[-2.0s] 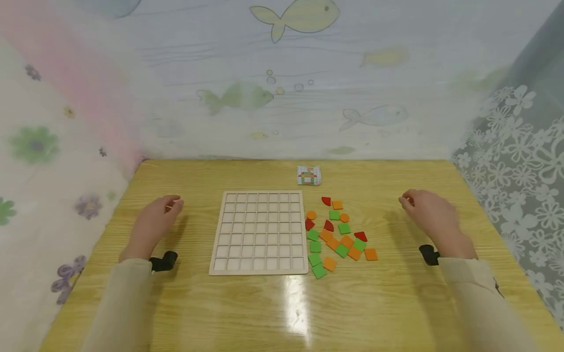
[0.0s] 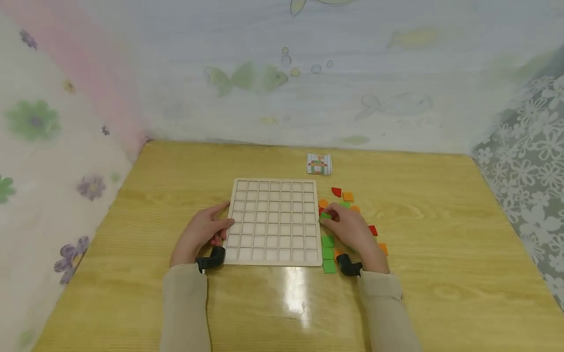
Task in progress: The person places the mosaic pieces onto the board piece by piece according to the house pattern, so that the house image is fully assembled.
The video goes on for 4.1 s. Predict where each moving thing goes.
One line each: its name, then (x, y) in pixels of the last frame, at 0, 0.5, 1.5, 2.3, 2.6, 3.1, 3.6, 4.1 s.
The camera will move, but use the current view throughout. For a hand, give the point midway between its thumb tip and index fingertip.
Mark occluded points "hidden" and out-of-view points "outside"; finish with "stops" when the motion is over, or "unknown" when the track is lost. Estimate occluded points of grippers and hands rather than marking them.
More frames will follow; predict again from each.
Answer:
green square tile: (325, 217) (300, 220) (247, 251) (244, 256) stops
right hand: (318, 219) (298, 217) (244, 248) (243, 252) (249, 240) (285, 222) (325, 209) (349, 208)

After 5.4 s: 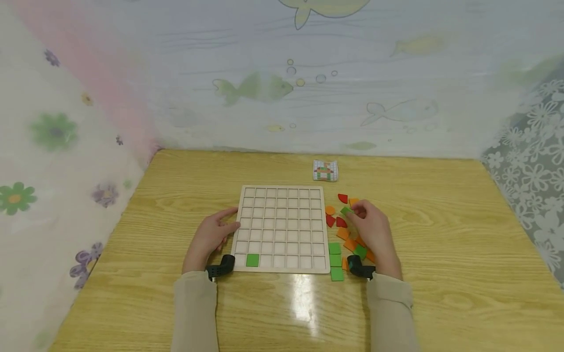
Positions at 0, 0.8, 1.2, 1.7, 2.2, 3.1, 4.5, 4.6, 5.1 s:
green square tile: (346, 211) (288, 229) (267, 239) (254, 245) stops
right hand: (345, 211) (287, 227) (266, 235) (252, 241) (253, 241) (261, 250) (342, 217) (349, 216) (358, 218)

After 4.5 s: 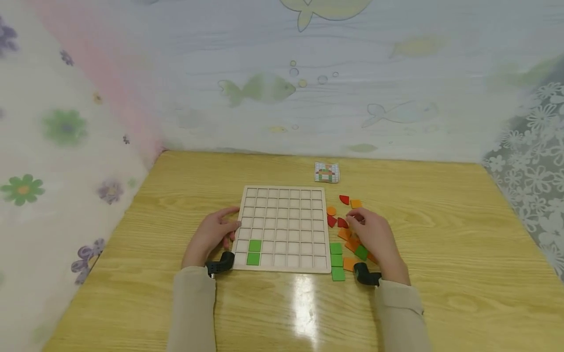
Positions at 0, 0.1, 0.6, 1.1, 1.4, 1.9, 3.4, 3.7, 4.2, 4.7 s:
green square tile: (362, 228) (362, 228) (362, 228) (360, 228) (360, 227) (362, 227) (337, 219) (334, 221) (321, 225) (313, 228)
right hand: (344, 217) (350, 216) (360, 218) (359, 227) (357, 226) (359, 226) (333, 218) (330, 220) (319, 227) (310, 229)

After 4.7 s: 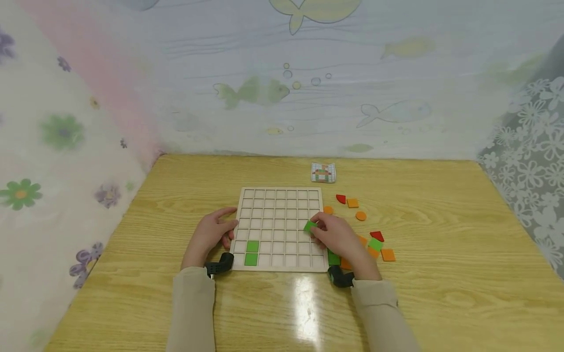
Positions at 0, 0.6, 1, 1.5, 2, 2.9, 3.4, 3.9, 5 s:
green square tile: (309, 227) (294, 226) (280, 226) (267, 228) (261, 228) (252, 228) (254, 232) stops
right hand: (307, 228) (292, 226) (278, 223) (264, 225) (259, 226) (251, 227) stops

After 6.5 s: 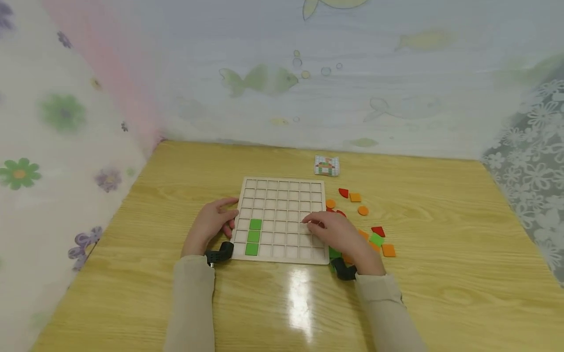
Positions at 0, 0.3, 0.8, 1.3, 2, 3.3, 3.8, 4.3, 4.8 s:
orange square tile: hidden hidden (341, 228) (341, 228) (341, 228) (335, 214) (318, 219) (303, 227) (289, 233)
right hand: (303, 225) (312, 220) (325, 217) (338, 219) (339, 227) (330, 213) (314, 219) (300, 227) (285, 232)

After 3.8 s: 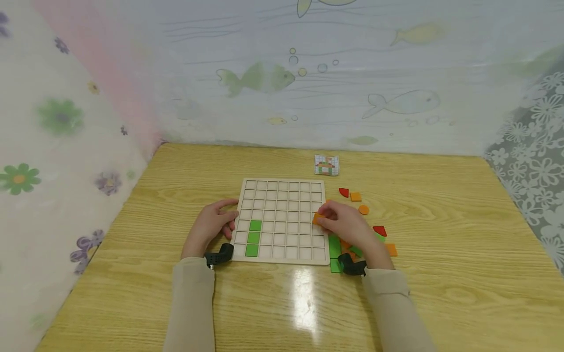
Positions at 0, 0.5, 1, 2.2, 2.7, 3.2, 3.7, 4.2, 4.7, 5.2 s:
orange square tile: (318, 219) (303, 228) (289, 234) (264, 246) (264, 250) stops
right hand: (314, 219) (300, 227) (285, 233) (263, 242) (263, 247) (261, 247) (271, 245) (291, 233) (318, 216) (338, 200)

